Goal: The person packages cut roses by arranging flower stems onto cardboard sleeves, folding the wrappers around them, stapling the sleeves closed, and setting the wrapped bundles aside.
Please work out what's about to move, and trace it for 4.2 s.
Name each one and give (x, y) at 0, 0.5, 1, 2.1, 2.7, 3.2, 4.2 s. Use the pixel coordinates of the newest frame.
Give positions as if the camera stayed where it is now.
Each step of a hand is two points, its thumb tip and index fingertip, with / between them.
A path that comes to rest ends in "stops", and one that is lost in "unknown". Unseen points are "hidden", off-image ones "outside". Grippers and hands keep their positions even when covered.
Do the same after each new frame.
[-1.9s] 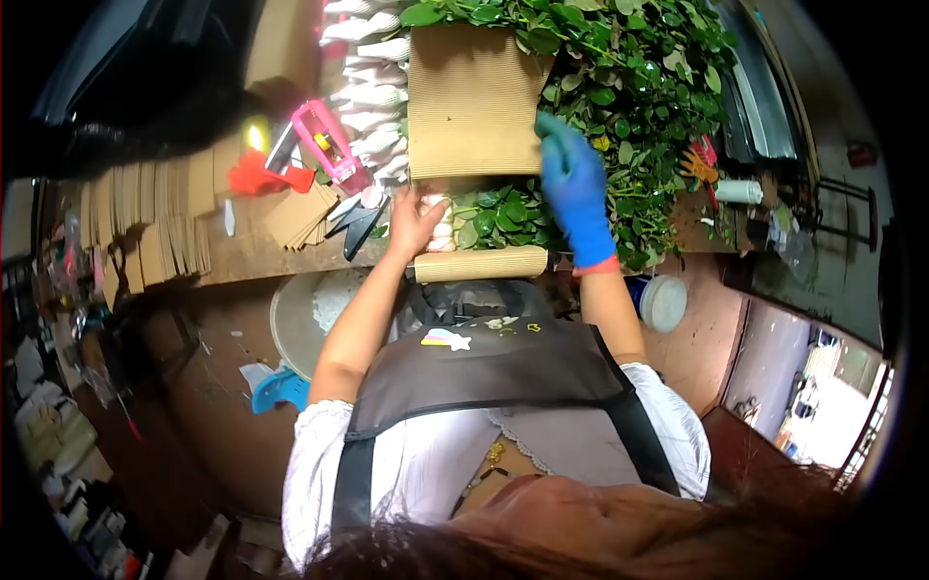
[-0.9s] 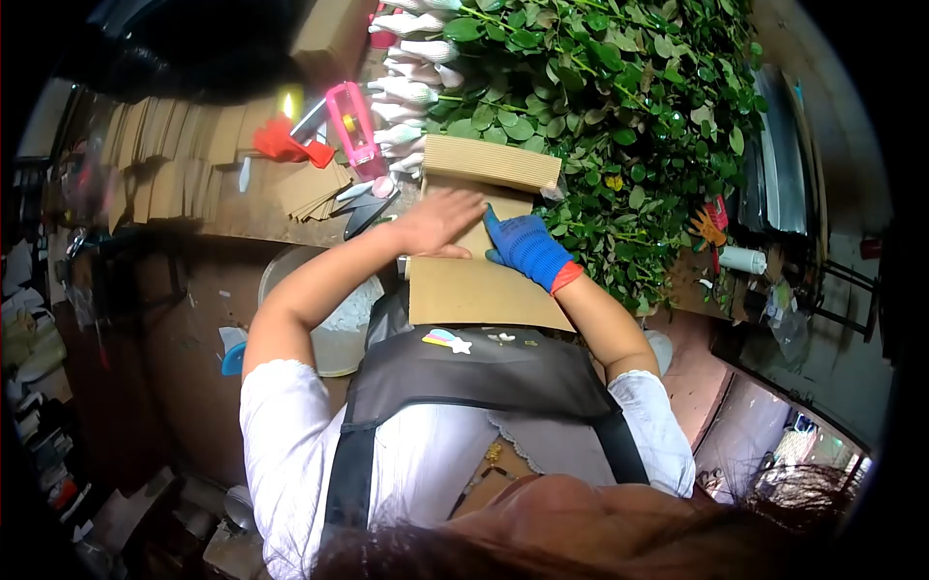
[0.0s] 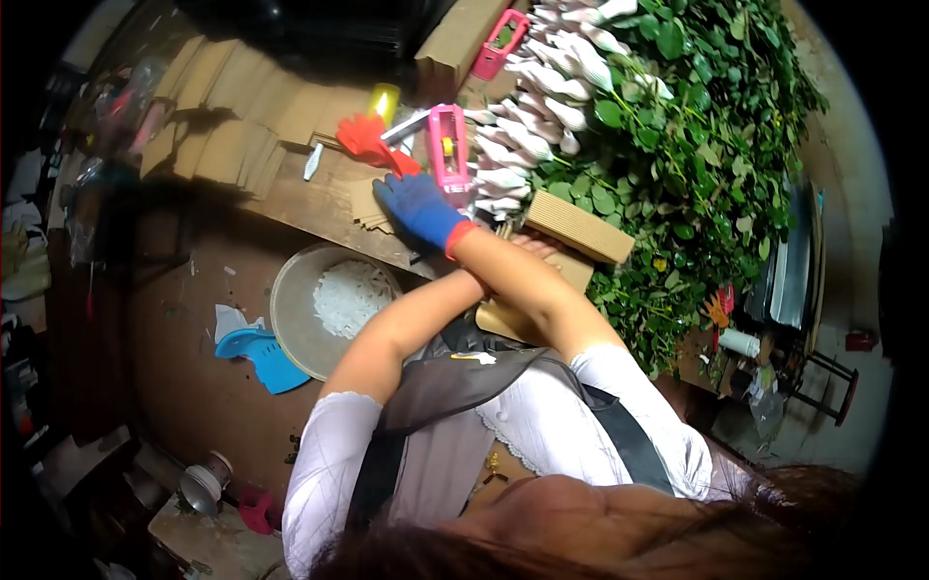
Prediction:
small cardboard divider: (377, 203) (394, 204) (541, 274) (643, 298) stops
long-stemmed pale rose: hidden hidden hidden (711, 189) (642, 313) (605, 332) (605, 332)
long-stemmed pale rose: hidden hidden hidden hidden hidden (690, 203) (627, 322)
left hand: (538, 286)/(562, 266) (536, 280)/(557, 264) (520, 287)/(537, 260) (529, 280)/(531, 275) (521, 301)/(536, 254) (522, 301)/(530, 281) (520, 304)/(536, 273)
right hand: (392, 203)/(385, 188) (426, 223)/(421, 209) (541, 281)/(544, 287) (694, 204)/(718, 188) (660, 322)/(659, 308) (686, 240)/(696, 221) (647, 318)/(649, 301)

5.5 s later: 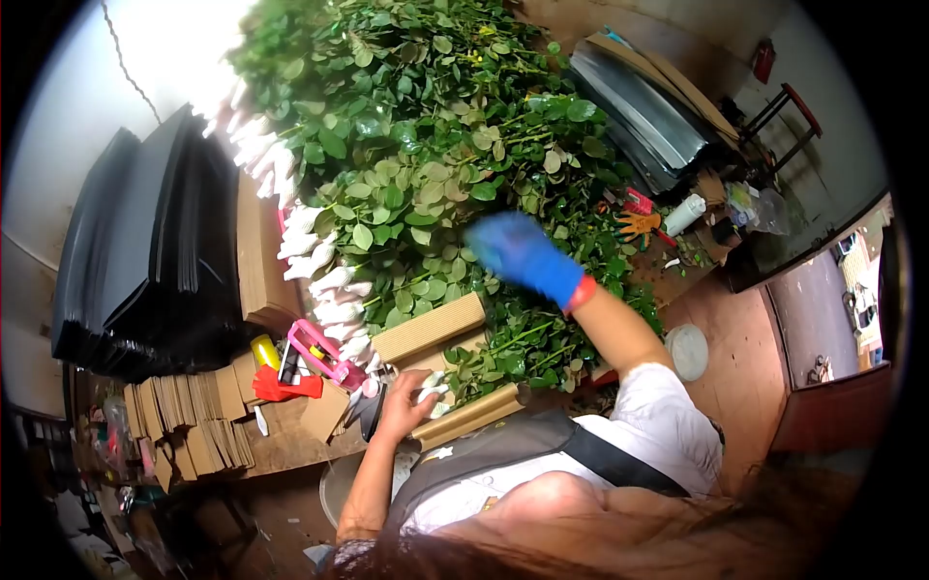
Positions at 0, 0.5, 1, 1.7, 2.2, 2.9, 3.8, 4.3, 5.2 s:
long-stemmed pale rose: hidden (416, 129) (439, 165) (534, 330) (527, 342) hidden hidden hidden hidden
long-stemmed pale rose: hidden hidden hidden hidden (448, 178) (513, 323) (498, 325) (508, 332) (498, 329)
white foam bud net: hidden hidden hidden hidden hidden (420, 364) (421, 365) (414, 362) (372, 393)
left hand: (436, 395)/(430, 375) (432, 383)/(425, 374) (432, 383)/(428, 374) (432, 382)/(407, 354) (432, 385)/(424, 360) (430, 381)/(412, 357) (432, 382)/(414, 360) (405, 366)/(406, 378) (357, 386)/(364, 395)
right hand: (477, 253)/(474, 244) (468, 121)/(460, 110) (522, 158)/(495, 139) (570, 321)/(559, 315) (477, 179)/(470, 164) (560, 308)/(542, 295) (438, 363)/(438, 347) (441, 358)/(447, 351) (437, 366)/(443, 352)

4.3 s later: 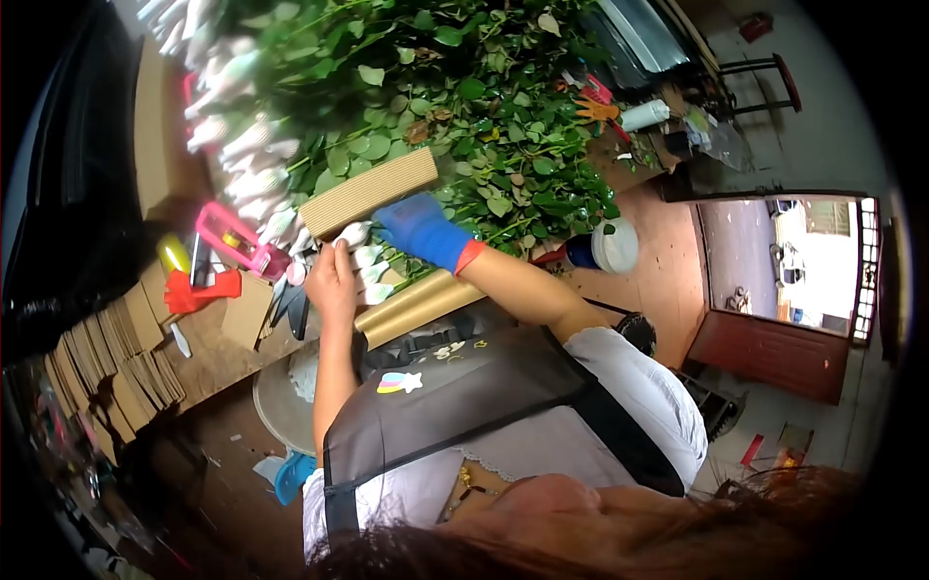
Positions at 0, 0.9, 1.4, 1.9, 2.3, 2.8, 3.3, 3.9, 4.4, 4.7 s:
long-stemmed pale rose: (464, 199) (448, 197) (456, 198) (446, 204) stops
white foam bud net: (351, 236) (302, 280) (327, 282) (339, 298) (342, 290) (331, 295) (297, 360) (269, 423) hidden hidden
left hand: (341, 243)/(342, 258) (283, 274)/(292, 285) (335, 265)/(338, 273) (362, 291)/(352, 299) (360, 276)/(359, 290) (339, 276)/(344, 289) (359, 298)/(348, 305) (305, 386)/(293, 387) (381, 296)/(340, 253) (382, 297)/(342, 254)
right hand: (382, 230)/(387, 222) (376, 240)/(383, 222) (381, 244)/(380, 222) (398, 267)/(401, 248) (399, 265)/(401, 254) (400, 264)/(401, 252) (398, 283)/(401, 271) (400, 273)/(403, 269) (401, 321)/(380, 286) (403, 313)/(391, 298)

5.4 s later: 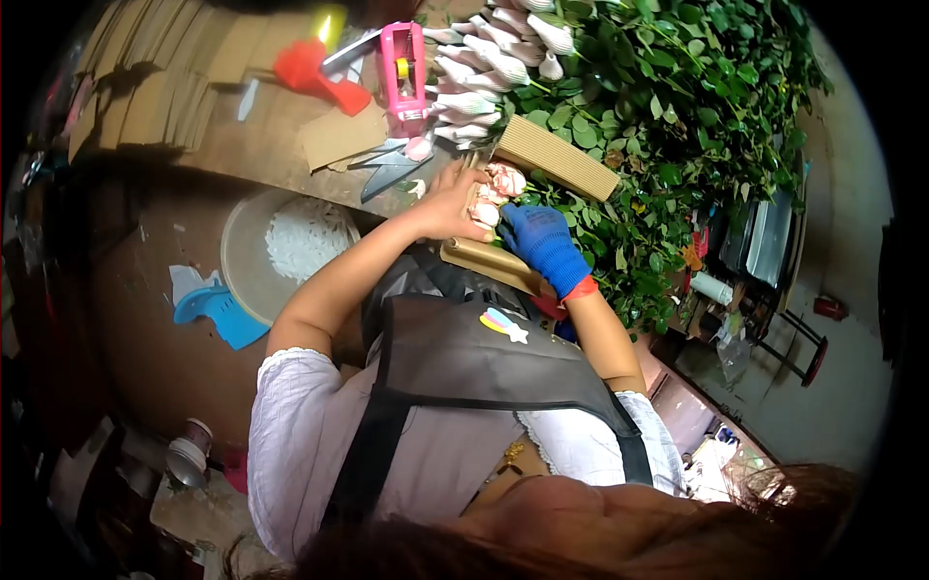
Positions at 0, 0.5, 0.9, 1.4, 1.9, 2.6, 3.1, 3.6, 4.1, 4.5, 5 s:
left hand: (485, 234)/(481, 177) (494, 220)/(488, 176) (494, 209)/(490, 185) (492, 203)/(480, 172) (499, 188)/(485, 173) (493, 189)/(480, 171) (494, 192)/(480, 172) (479, 181)/(485, 166) (525, 216)/(557, 196) (510, 229)/(540, 190) (512, 216)/(537, 188)
right hand: (500, 227)/(510, 221) (508, 204)/(516, 193) (514, 212)/(520, 199) (518, 191)/(520, 188) (523, 187)/(533, 186) (514, 187)/(516, 181) (576, 315)/(564, 310) (536, 246)/(551, 220) (528, 233)/(550, 199) (516, 240)/(524, 234) (353, 151)/(343, 149)

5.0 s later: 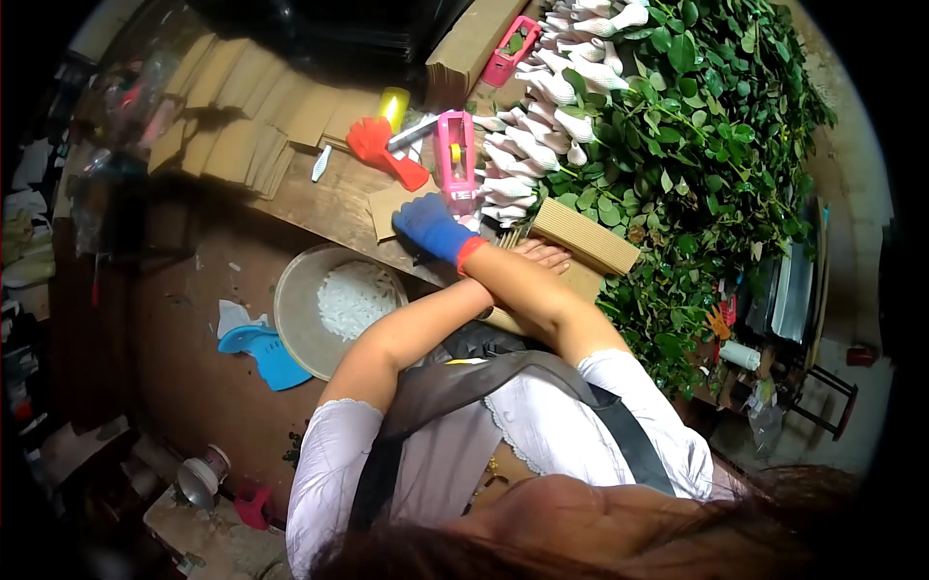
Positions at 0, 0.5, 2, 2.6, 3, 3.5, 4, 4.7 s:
small cardboard divider: (396, 207) (545, 281) (563, 274) stops
long-stemmed pale rose: hidden hidden (709, 257) (633, 342) (629, 348) hidden hidden hidden
long-stemmed pale rose: hidden hidden (675, 247) (675, 247) (655, 274) (636, 323) (629, 328) (629, 328)
left hand: (544, 288)/(567, 263) (550, 301)/(567, 271) (536, 300)/(544, 284) (534, 311)/(554, 275) (526, 315)/(536, 296) (527, 312)/(553, 260) (531, 318)/(549, 288) (531, 318)/(548, 287)
right hand: (411, 222)/(402, 219) (563, 292)/(564, 292) (721, 281)/(722, 262) (641, 349)/(639, 343) (662, 290)/(672, 270) (649, 335)/(641, 318) (704, 224)/(710, 211) (719, 243)/(728, 223)

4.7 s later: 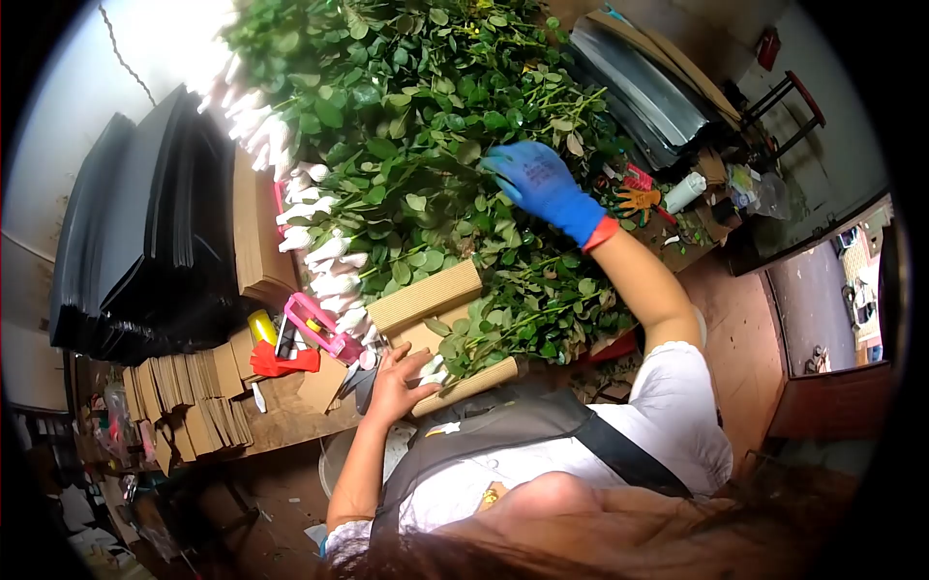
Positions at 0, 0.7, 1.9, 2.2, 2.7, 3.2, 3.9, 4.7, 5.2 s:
long-stemmed pale rose: hidden hidden (497, 117) (502, 106) (534, 306) (537, 311) hidden hidden hidden
long-stemmed pale rose: hidden hidden hidden hidden hidden (453, 145) (522, 298) hidden hidden
long-stemmed pale rose: hidden hidden hidden hidden hidden hidden (496, 189) (516, 284) (515, 306)
left hand: (439, 389)/(430, 357) (438, 390)/(429, 357) (431, 373)/(428, 357) (430, 370)/(430, 359) (432, 370)/(413, 333) (425, 353)/(422, 339) (428, 356)/(416, 328) stops
right hand: (503, 181)/(488, 161) (490, 179)/(485, 176) (509, 129)/(503, 106) (507, 109)/(500, 91) (532, 316)/(525, 308) (470, 147)/(459, 126) (529, 305)/(518, 296) (531, 285)/(508, 275) (442, 349)/(439, 328)

